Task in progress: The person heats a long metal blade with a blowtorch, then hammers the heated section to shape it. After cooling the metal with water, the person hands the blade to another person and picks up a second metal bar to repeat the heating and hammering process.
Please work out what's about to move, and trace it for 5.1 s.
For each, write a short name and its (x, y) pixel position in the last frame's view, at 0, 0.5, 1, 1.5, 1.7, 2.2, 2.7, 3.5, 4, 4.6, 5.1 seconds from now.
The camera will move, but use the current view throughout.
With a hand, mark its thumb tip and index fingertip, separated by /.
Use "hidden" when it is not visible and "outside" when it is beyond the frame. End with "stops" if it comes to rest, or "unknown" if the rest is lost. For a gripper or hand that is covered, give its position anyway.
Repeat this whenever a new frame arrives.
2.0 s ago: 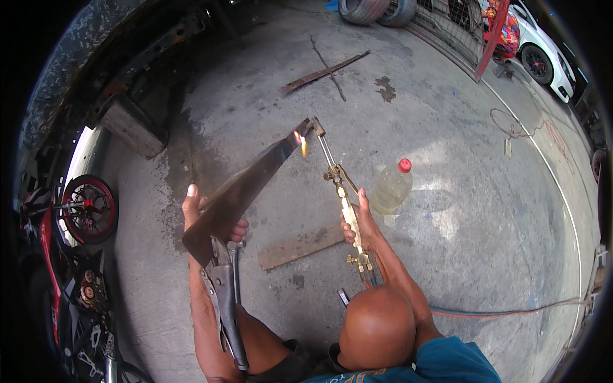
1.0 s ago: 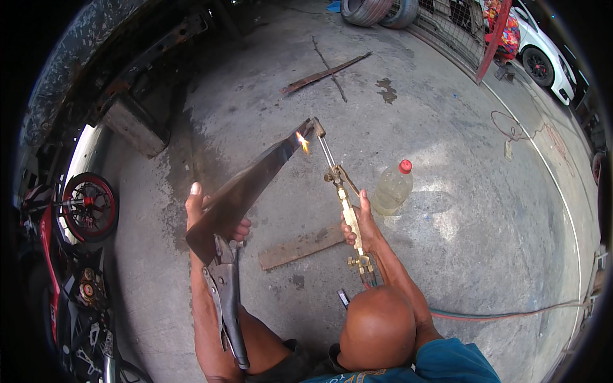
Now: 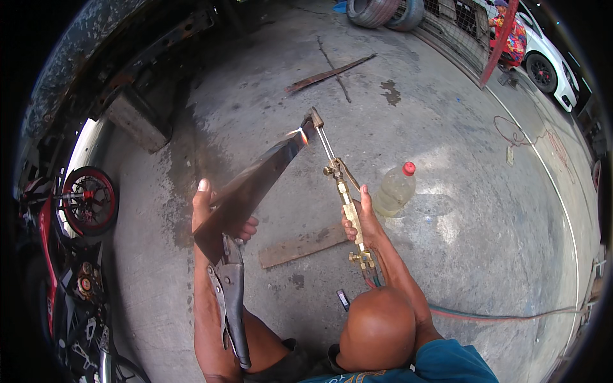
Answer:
long angled metal blade: (254, 185) (256, 185) (254, 185) (255, 184) (253, 183) (253, 183) (254, 183) (255, 183) (255, 184) (279, 200) (297, 213)
locking pliers: (231, 298) (233, 297) (230, 298) (230, 297) (229, 297) (229, 297) (230, 297) (231, 297) (232, 297) (272, 323) (301, 325)
brass blowtorch: (343, 190) (346, 192) (343, 189) (346, 190) (345, 192) (346, 192) (345, 190) (347, 190) (347, 196) (367, 198) (362, 192)
left hand: (199, 177)/(244, 198) (201, 176)/(246, 196) (198, 179)/(243, 197) (198, 177)/(244, 196) (196, 177)/(241, 196) (195, 177)/(242, 196) (198, 178)/(243, 198) (199, 177)/(245, 196) (203, 178)/(245, 197) (245, 241)/(264, 244) (283, 276)/(287, 279)
right hand: (369, 187)/(347, 214) (370, 189)/(348, 216) (369, 187)/(346, 215) (371, 188)/(348, 214) (370, 188)/(347, 216) (370, 189)/(348, 216) (370, 187)/(347, 214) (373, 188)/(349, 215) (375, 193)/(349, 221) (399, 206)/(367, 229) (395, 207)/(364, 227)

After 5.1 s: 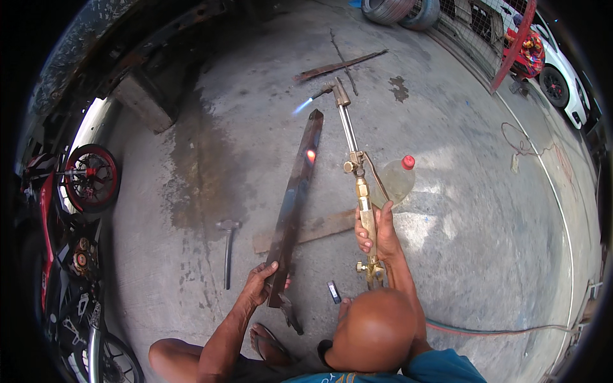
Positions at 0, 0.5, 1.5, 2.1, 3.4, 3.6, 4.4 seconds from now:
long angled metal blade: (296, 201) (294, 192) (281, 205) (281, 205) (274, 192) (263, 190) (279, 187)
locking pliers: (290, 314) (285, 313) (268, 306) (268, 306) (236, 297) (209, 287) (225, 285)
brass blowtorch: (361, 184) (356, 191) (360, 210) (374, 222) (395, 261) (370, 236) (370, 236)
left hand: (276, 263)/(280, 266) (293, 260)/(272, 243) (368, 287)/(353, 278) (384, 244)/(378, 240) (251, 311)/(247, 312) (220, 302)/(217, 303) (238, 304)/(238, 302)
right hand: (393, 201)/(361, 219) (360, 212)/(355, 225) (359, 229)/(359, 239) (375, 285)/(382, 282) (373, 293)/(381, 291) (340, 269)/(353, 261) (217, 262)/(223, 259)

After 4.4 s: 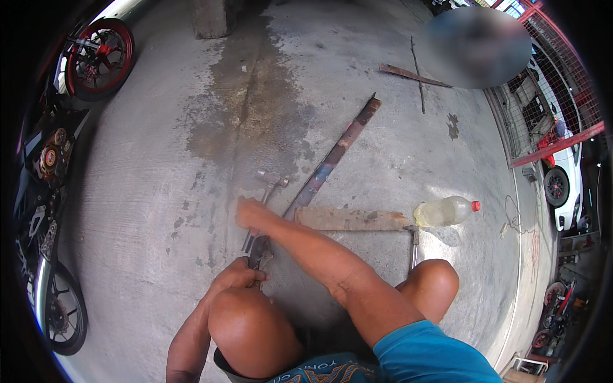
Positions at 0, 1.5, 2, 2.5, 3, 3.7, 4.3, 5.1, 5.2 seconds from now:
long angled metal blade: (332, 160) (286, 183) (289, 183) (288, 179) (288, 182) (285, 176) (270, 173) (265, 169) (253, 149)
locking pliers: (257, 251) (201, 275) (203, 271) (205, 271) (204, 273) (201, 265) (197, 265) (221, 284) (201, 275)
metal-handled hammer: (265, 195) (366, 140) (332, 162) (334, 158) (516, 87) (458, 84) (357, 147) (381, 207) (380, 207)
left hand: (267, 277)/(258, 272) (207, 292)/(200, 281) (202, 295)/(194, 292) (204, 293)/(192, 285) (203, 294)/(190, 292) (201, 288)/(184, 286) (198, 285)/(183, 281) (224, 283)/(228, 282) (211, 272)/(212, 274)
right hand: (240, 216)/(246, 214) (374, 171)/(371, 180) (340, 174)/(342, 185) (343, 170)/(346, 184) (529, 118)/(485, 75) (447, 120)/(429, 137) (358, 162)/(357, 178) (377, 216)/(377, 230) (375, 216)/(374, 230)

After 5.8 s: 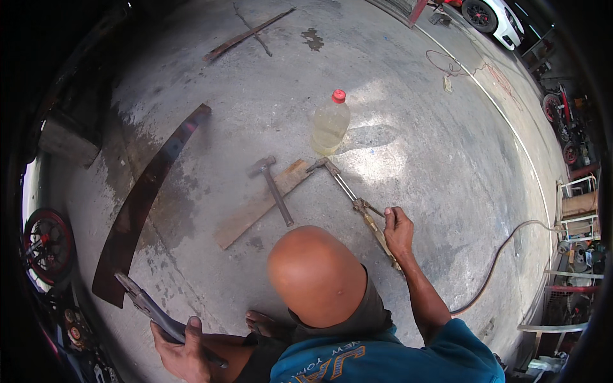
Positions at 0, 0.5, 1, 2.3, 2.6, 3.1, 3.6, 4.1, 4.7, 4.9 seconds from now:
long angled metal blade: (146, 187) (169, 205) (181, 194) (155, 235) (173, 219) (188, 193) (192, 191) (143, 187) (156, 184) (164, 178)
locking pliers: (161, 316) (217, 298) (251, 291) (220, 306) (242, 294) (264, 280) (267, 278) (211, 265) (229, 266) (239, 263)
left hand: (187, 319)/(165, 318) (255, 308)/(227, 305) (280, 312)/(259, 305) (248, 319)/(237, 303) (270, 315)/(252, 292) (285, 312)/(271, 302) (291, 312)/(270, 295) (248, 310)/(229, 291) (262, 306)/(242, 285) (269, 305)/(249, 284)
right hand: (384, 213)/(386, 217) (385, 218)/(391, 211) (410, 238)/(401, 237) (380, 224)/(376, 226) (375, 225)/(372, 227) (369, 226)/(367, 227) (365, 230)/(363, 231) (341, 216)/(342, 218) (310, 202)/(314, 204) (313, 200)/(318, 205)

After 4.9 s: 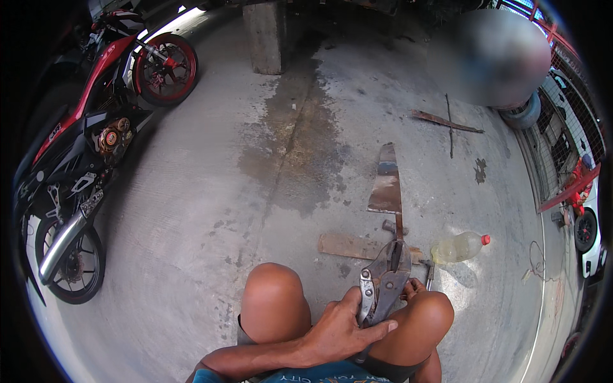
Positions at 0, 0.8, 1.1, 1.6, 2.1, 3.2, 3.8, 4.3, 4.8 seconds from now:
long angled metal blade: (387, 187) (361, 182) (389, 176) (409, 190) (390, 171) (319, 192) (315, 195) (304, 198) (305, 202)
locking pliers: (382, 285) (344, 270) (370, 269) (374, 271) (326, 244) (251, 263) (254, 267) (227, 256) (231, 262)
metal-handled hammer: (392, 230) (392, 230) (392, 230) (392, 230) (392, 230) (403, 240) (395, 225) (384, 149) (348, 97)
left hand: (384, 326)/(365, 302) (367, 310)/(349, 280) (372, 315)/(344, 290) (365, 312)/(337, 294) (307, 281)/(288, 262) (249, 271)/(251, 271) (246, 279)/(241, 273) (218, 261)/(221, 253) (221, 258)/(217, 260)
right hand: (403, 278)/(400, 283) (392, 261)/(390, 266) (393, 261)/(390, 266) (391, 262)/(387, 268) (389, 262)/(385, 267) (388, 259)/(387, 261) (391, 250)/(387, 252) (408, 192)/(410, 190) (359, 130)/(356, 145)

